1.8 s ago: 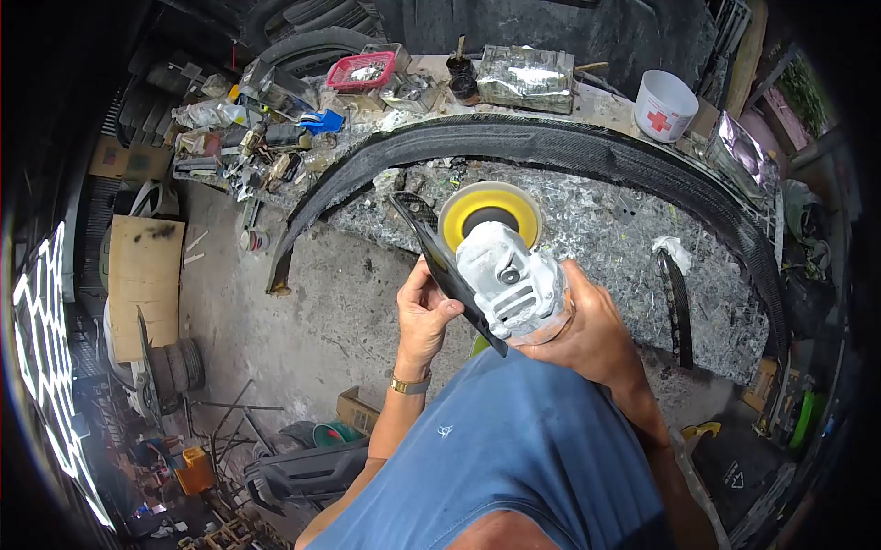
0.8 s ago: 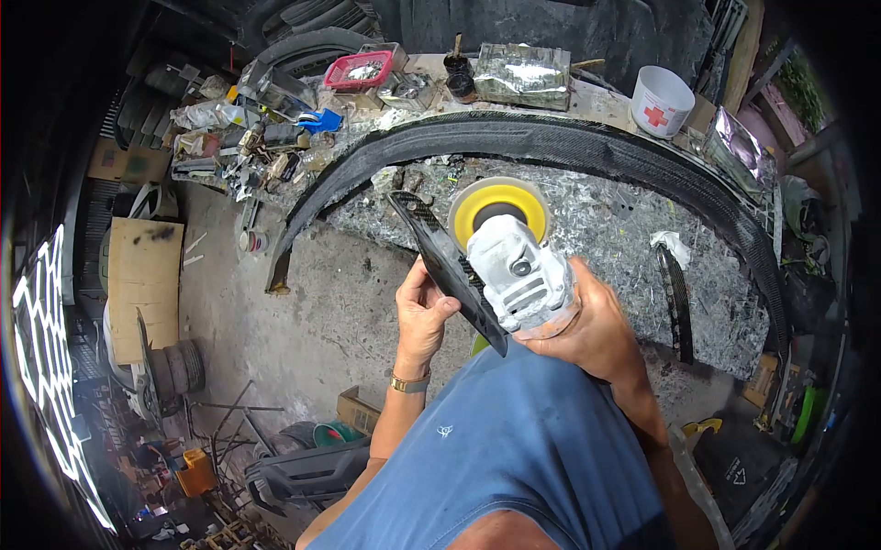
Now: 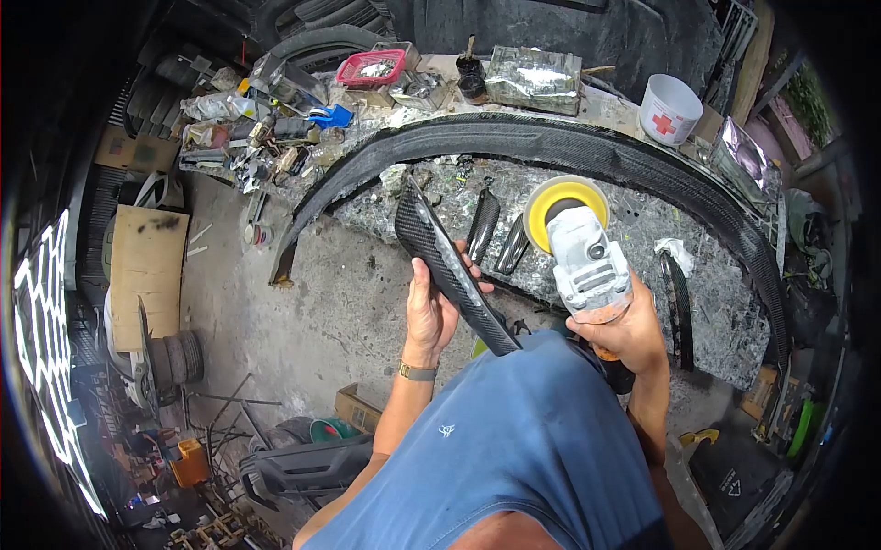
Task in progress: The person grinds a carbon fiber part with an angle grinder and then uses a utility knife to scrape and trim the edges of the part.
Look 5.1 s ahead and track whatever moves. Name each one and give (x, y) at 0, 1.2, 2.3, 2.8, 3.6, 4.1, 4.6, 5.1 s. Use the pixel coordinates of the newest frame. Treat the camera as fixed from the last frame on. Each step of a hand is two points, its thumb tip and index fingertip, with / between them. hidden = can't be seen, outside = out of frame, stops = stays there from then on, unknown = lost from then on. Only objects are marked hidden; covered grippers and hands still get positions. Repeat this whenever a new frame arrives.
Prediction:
long black carbon fiber trim part: (447, 268) (460, 282) (630, 333) (648, 322) (590, 299) (602, 313) (495, 310) (490, 316)
orange angle grinder with yellow disc: (589, 275) (604, 280) (676, 250) (681, 257) (603, 251) (599, 265) (624, 270) (628, 271)
left hand: (408, 257)/(459, 239) (466, 248)/(472, 267) (640, 345)/(668, 337) (652, 348)/(638, 317) (600, 313)/(584, 290) (609, 324)/(595, 305) (443, 263)/(500, 266) (434, 275)/(498, 266)
right hand: (572, 320)/(586, 269) (584, 315)/(593, 281) (700, 224)/(673, 218) (700, 261)/(671, 250) (622, 247)/(593, 244) (592, 283)/(589, 286) (641, 280)/(612, 287) (629, 299)/(632, 292)

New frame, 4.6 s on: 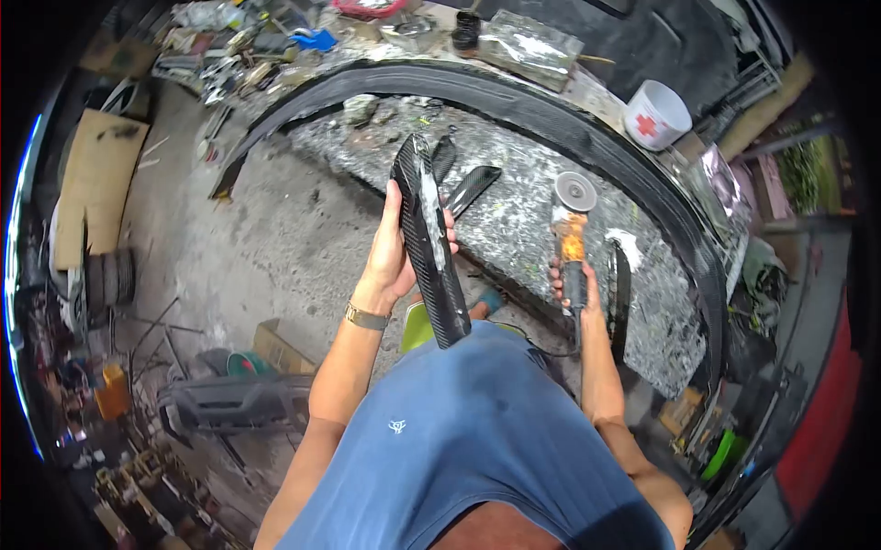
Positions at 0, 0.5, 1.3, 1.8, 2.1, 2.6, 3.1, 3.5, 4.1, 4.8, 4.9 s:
long black carbon fiber trim part: (429, 241) (423, 244) (441, 220) (447, 238) (453, 240) (458, 242) (491, 280) (483, 346) (516, 384) (608, 490) (618, 489)
left hand: (385, 178)/(445, 196) (373, 186)/(443, 194) (395, 160)/(470, 176) (416, 160)/(479, 206) (421, 163)/(485, 206) (436, 193)/(471, 226) (514, 250)/(500, 282) (482, 364)/(480, 357) (508, 396)/(506, 389) (601, 499)/(598, 489) (610, 498)/(607, 489)
right hand: (587, 259)/(556, 259) (571, 275)/(574, 270) (569, 279)/(595, 258) (569, 277)/(602, 260) (607, 269)/(625, 257) (546, 306)/(537, 290) (481, 344)/(480, 349) (454, 443)/(451, 447) (411, 442)/(401, 447) (554, 505)/(549, 502) (574, 516)/(571, 509)

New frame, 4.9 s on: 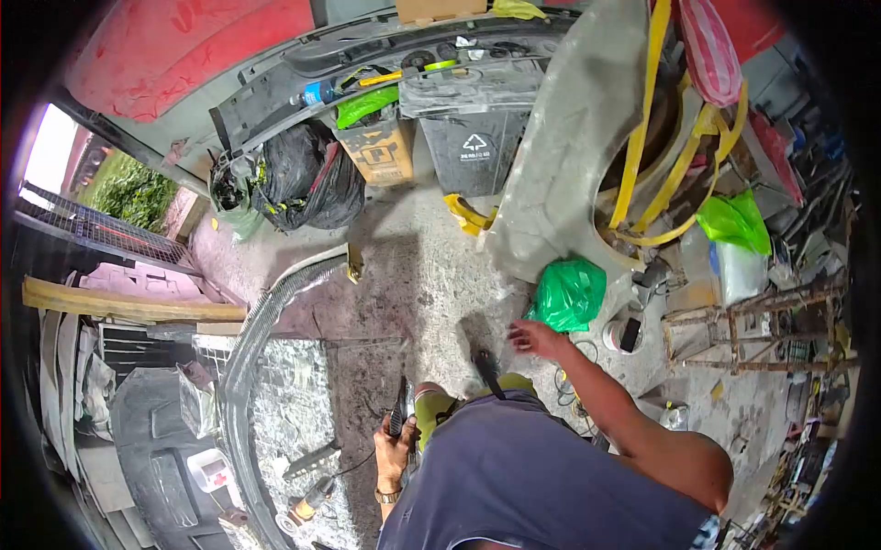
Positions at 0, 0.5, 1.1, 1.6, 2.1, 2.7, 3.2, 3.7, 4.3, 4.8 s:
long black carbon fiber trim part: (398, 411) (363, 337) (360, 337) (406, 466) outside outside outside outside outside outside
yellow utility knife: (381, 78) (381, 78) (383, 79) (286, 190) outside outside outside outside outside outside
left hand: (412, 416)/(409, 422) (371, 344)/(366, 346) (370, 327)/(363, 346) (397, 452)/(394, 458) outside outside outside outside outside outside
right hand: (517, 318)/(512, 326) (414, 174)/(413, 171) (372, 86)/(370, 82) (281, 180)/(275, 191) outside outside outside outside outside outside

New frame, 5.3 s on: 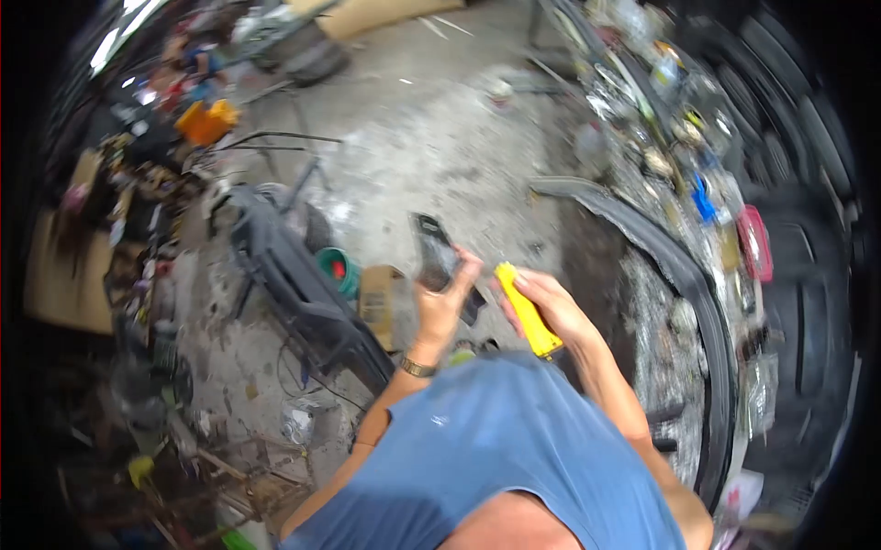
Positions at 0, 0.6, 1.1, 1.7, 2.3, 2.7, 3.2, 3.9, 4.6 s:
long black carbon fiber trim part: (443, 264) (429, 253) (412, 263) (549, 333) (704, 377) (715, 379) (721, 368) stops
yellow utility knife: (527, 312) (491, 304) (514, 297) (572, 387) (724, 403) (731, 392) (735, 389) (672, 332) (676, 351)
left hand: (475, 263)/(466, 249) (459, 253)/(448, 235) (416, 237)/(427, 231) (582, 284)/(593, 300) (606, 384)/(593, 398) (602, 372)/(591, 397) (588, 363)/(573, 385) (689, 295)/(692, 289) (692, 308)/(692, 308)
right hand: (517, 273)/(495, 282) (480, 272)/(462, 285) (508, 264)/(495, 261) (561, 386)/(568, 386) (722, 410)/(727, 399) (730, 392)/(733, 388) (735, 390)/(739, 385) (673, 302)/(657, 310) (677, 324)/(665, 333)

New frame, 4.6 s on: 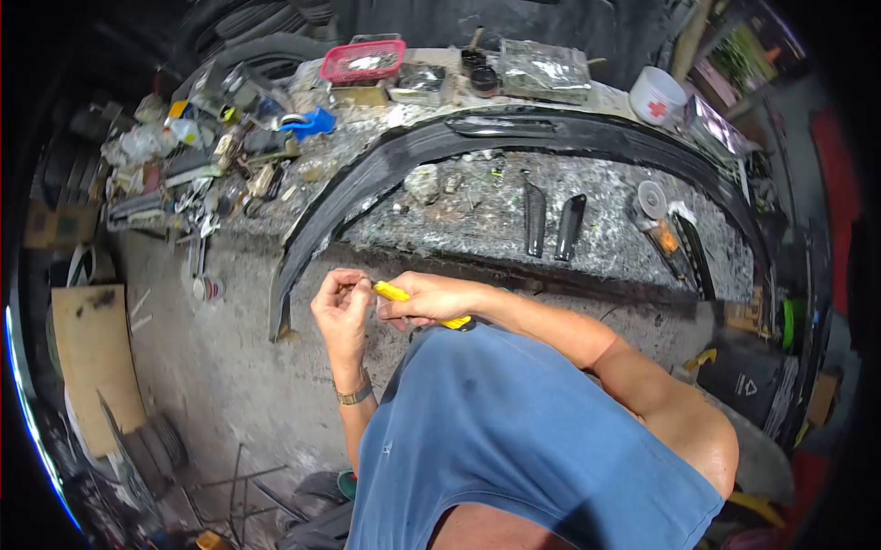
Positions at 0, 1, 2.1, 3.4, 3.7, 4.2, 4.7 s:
long black carbon fiber trim part: (498, 126) (498, 126) (498, 126) (387, 286) (397, 270) (402, 261) (401, 263)
yellow utility knife: (416, 304) (434, 312) (538, 136) (423, 294) (419, 262) (436, 260) (429, 278)
left hand: (364, 275)/(364, 274) (348, 269)/(355, 272) (426, 179)/(439, 208) (277, 210)/(291, 182) (291, 197)/(299, 165) (301, 186)/(310, 155) (302, 190)/(315, 151)
right hand: (378, 312)/(391, 321) (393, 314)/(402, 321) (538, 138)/(540, 138) (399, 311)/(403, 298) (385, 248)/(402, 253) (368, 215)/(375, 226) (366, 222)/(374, 240)

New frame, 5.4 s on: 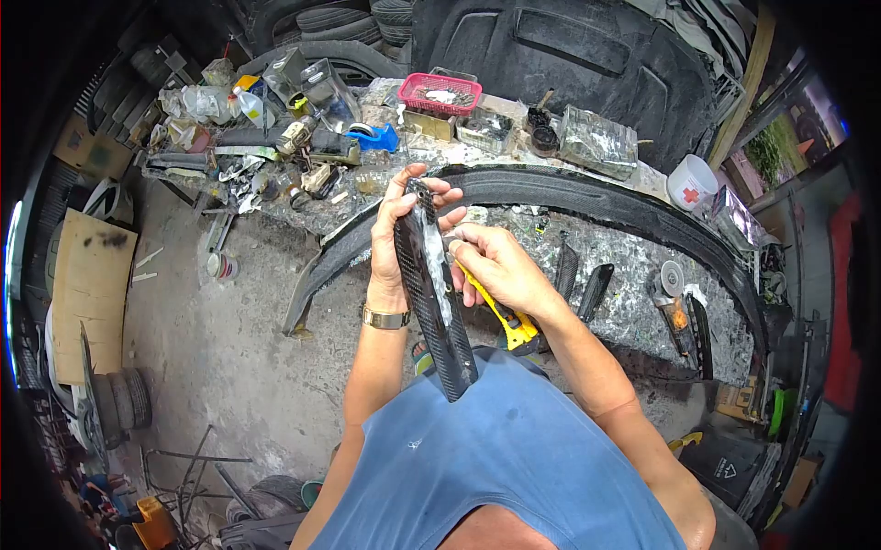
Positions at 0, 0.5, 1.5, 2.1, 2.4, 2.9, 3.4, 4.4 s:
yellow utility knife: (496, 302) (506, 300) (502, 289) (495, 298) (493, 302) (515, 308) (511, 293) (513, 308)

